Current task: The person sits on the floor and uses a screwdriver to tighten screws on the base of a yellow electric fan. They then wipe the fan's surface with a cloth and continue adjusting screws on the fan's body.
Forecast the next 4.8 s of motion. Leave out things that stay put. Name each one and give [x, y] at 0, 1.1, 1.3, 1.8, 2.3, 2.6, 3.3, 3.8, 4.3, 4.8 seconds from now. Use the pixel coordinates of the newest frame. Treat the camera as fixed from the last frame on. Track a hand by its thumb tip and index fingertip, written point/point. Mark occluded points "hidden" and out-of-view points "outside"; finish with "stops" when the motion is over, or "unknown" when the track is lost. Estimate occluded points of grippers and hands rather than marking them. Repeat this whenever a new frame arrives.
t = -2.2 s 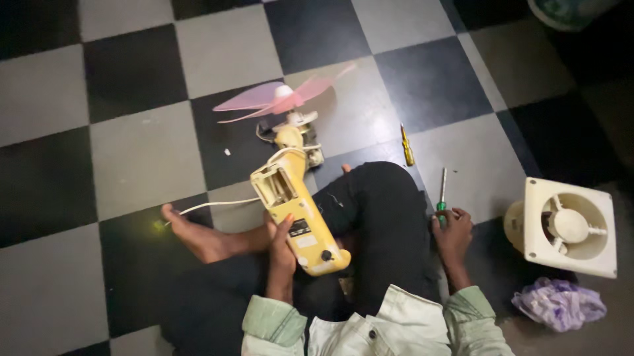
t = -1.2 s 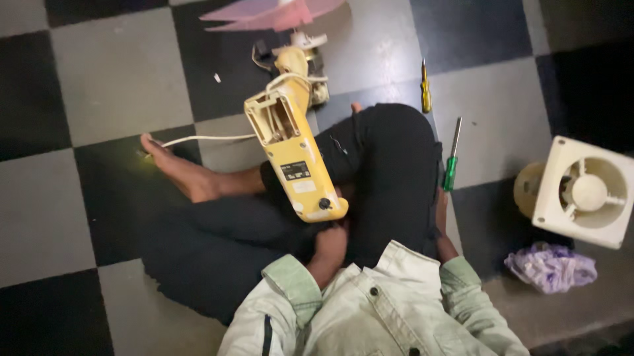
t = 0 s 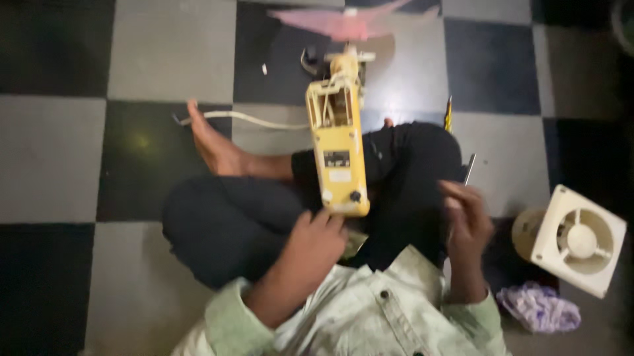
yellow electric fan with pink blades: [336, 136] [349, 161] [353, 160] [346, 164] stops
square metal mounting plate: [355, 243] [356, 116] [343, 115] [329, 127] [329, 122] [331, 118] [328, 118] [337, 126] stops
left hand: [334, 244]/[336, 238] [333, 162]/[322, 146] [339, 159]/[324, 142] [335, 153]/[330, 141] [335, 148]/[322, 138] [324, 145]/[324, 137] [327, 143]/[321, 137] [323, 149]/[324, 139] [323, 152]/[324, 139] [329, 151]/[325, 139]
right hand: [449, 203]/[449, 193] [375, 111]/[374, 109] [363, 106]/[366, 106] [342, 110]/[350, 106] [335, 112]/[339, 98] [334, 110]/[340, 97] [348, 87]/[349, 88] [343, 154]/[346, 115] [341, 142]/[347, 111] [340, 141]/[347, 114]

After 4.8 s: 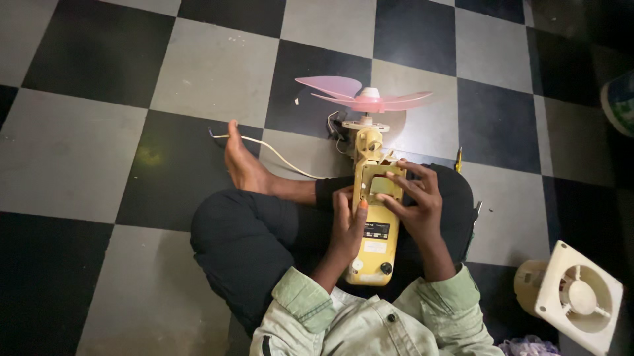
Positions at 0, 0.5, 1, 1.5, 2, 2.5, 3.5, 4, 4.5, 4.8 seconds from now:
yellow electric fan with pink blades: [376, 214] [377, 214] [377, 213] [376, 213] [374, 215] [379, 214] [404, 196] stops
square metal mounting plate: [381, 185] [381, 184] [382, 185] [380, 187] [375, 189] [377, 189] [400, 167] stops
small screw: [491, 210] [491, 210] [491, 210] [491, 210] [491, 210] [479, 203] [440, 182] [417, 172] stops
left hand: [365, 203]/[360, 189] [365, 202]/[359, 188] [371, 200]/[361, 188] [370, 195]/[361, 192] [372, 194]/[357, 190] [375, 193]/[361, 187] [401, 173]/[378, 185] [402, 173]/[380, 182] stops
right hand: [378, 196]/[389, 173] [378, 196]/[389, 174] [379, 197]/[389, 173] [380, 197]/[389, 175] [446, 196]/[457, 182] [507, 219]/[506, 210] [441, 189]/[441, 183] [419, 182]/[421, 172] [420, 187]/[422, 182] [421, 185]/[424, 182]

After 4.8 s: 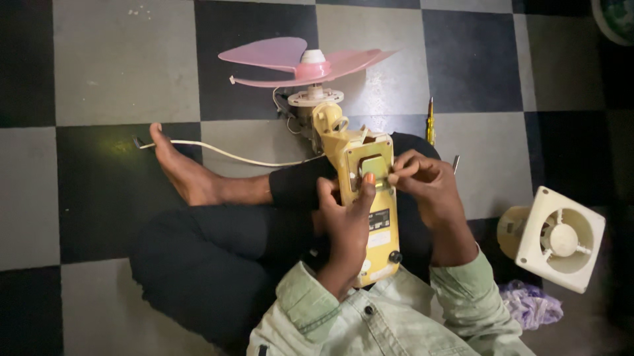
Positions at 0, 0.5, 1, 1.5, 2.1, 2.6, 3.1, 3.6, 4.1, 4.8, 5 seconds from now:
green-handled screwdriver: [456, 165] [456, 165] [456, 165] [456, 165] [456, 200] [512, 223] [502, 229] [483, 219] [483, 218] [479, 217] [478, 215]
small screw: [390, 177] [395, 178] [396, 181] [401, 189] [401, 189] [401, 189] [401, 189] [406, 187] stops
left hand: [372, 177]/[350, 184] [374, 176]/[353, 182] [378, 174]/[346, 178] [376, 177]/[342, 162] [369, 177]/[336, 161] [377, 177]/[338, 140] [383, 176]/[345, 139] stops
right hand: [397, 181]/[400, 177] [397, 181]/[401, 179] [398, 182]/[403, 180] [449, 184]/[446, 179] [456, 223]/[465, 224] [551, 242]/[570, 241] [589, 286]/[591, 264] [566, 269]/[570, 248] [569, 264]/[572, 249] [558, 268]/[564, 246] [559, 267]/[562, 245]

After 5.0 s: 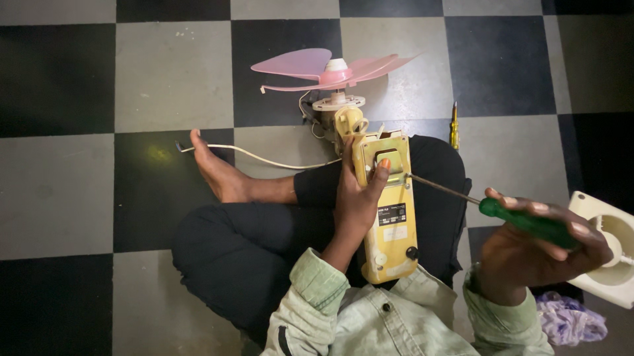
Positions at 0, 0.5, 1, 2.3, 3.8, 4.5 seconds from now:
green-handled screwdriver: [486, 206] [472, 189] [466, 197] [476, 191] [480, 197] [451, 220]
left hand: [387, 167]/[354, 137] [387, 165]/[352, 137] [387, 164]/[358, 135] [391, 162]/[365, 133] [394, 161]/[387, 151] [392, 160]/[388, 150]
right hand: [567, 251]/[568, 228] [513, 214]/[543, 193] [516, 243]/[506, 206] [518, 233]/[521, 198] [524, 224]/[523, 205] [493, 217]/[499, 200]

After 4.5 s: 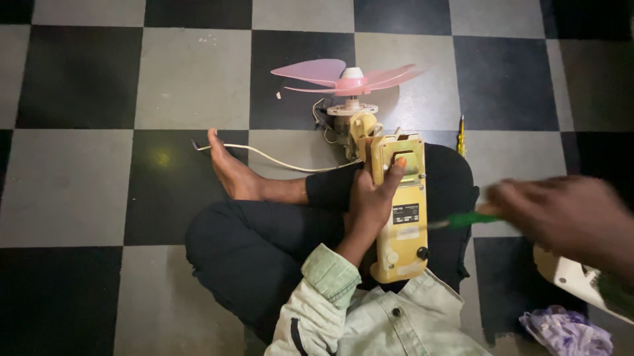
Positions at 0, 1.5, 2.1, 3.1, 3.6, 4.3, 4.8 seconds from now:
yellow electric fan with pink blades: [404, 194] [400, 194] [403, 192] [403, 191] [405, 189] [412, 184] [418, 181]
green-handled screwdriver: [458, 220] [488, 192] [495, 189] [495, 190] [486, 186] [496, 184] [497, 188]
square metal mounting plate: [404, 163] [400, 162] [402, 161] [402, 159] [402, 157] [413, 153] [420, 149]
small screw: [422, 176] [419, 176] [422, 173] [422, 170] [418, 170] [426, 165] [433, 162]
left hand: [401, 164]/[396, 156] [398, 164]/[394, 158] [400, 162]/[392, 153] [402, 159]/[393, 148] [403, 157]/[394, 146] [415, 152]/[401, 146] [421, 150]/[397, 132]
right hand: [494, 223]/[500, 208] [547, 221]/[545, 205] [541, 210]/[539, 207] [539, 219]/[539, 212] [520, 230]/[530, 208] [523, 214]/[531, 191] [521, 221]/[547, 204]

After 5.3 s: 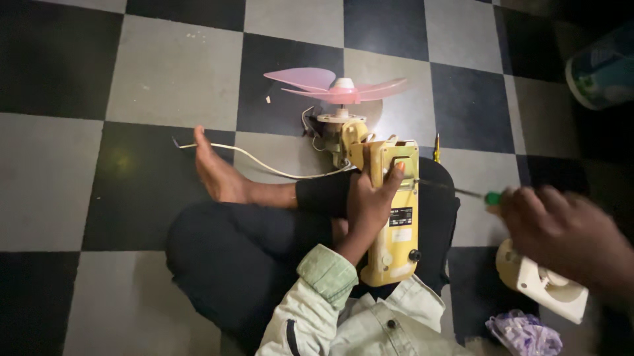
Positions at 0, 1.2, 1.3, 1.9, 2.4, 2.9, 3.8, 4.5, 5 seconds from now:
yellow electric fan with pink blades: [401, 198] [406, 200] [404, 198] [410, 201] [408, 199] [402, 198] [409, 204] [410, 205] [385, 190]
green-handled screwdriver: [489, 198] [485, 198] [483, 202] [493, 199] [499, 213] [500, 210] [499, 212] [505, 218] hidden
square metal mounting plate: [400, 168] [409, 169] [409, 166] [415, 170] [411, 169] [406, 166] [416, 173] [417, 174] [381, 159]
small screw: [416, 180] [412, 176] [409, 169] [422, 166] [428, 164] [409, 163] [409, 167] [429, 173] [395, 154]
left hand: [407, 166]/[392, 149] [414, 168]/[379, 146] [415, 167]/[383, 145] [419, 173]/[377, 147] [415, 170]/[394, 151] [411, 168]/[390, 151] [418, 178]/[381, 152] [420, 178]/[401, 164] [377, 164]/[376, 154]
right hand: [516, 212]/[513, 189] [511, 219]/[501, 196] [503, 218]/[506, 194] [523, 223]/[509, 202] [517, 239]/[504, 212] [517, 225]/[509, 203] [512, 234]/[508, 211] [514, 233]/[514, 234] [482, 235]/[493, 236]

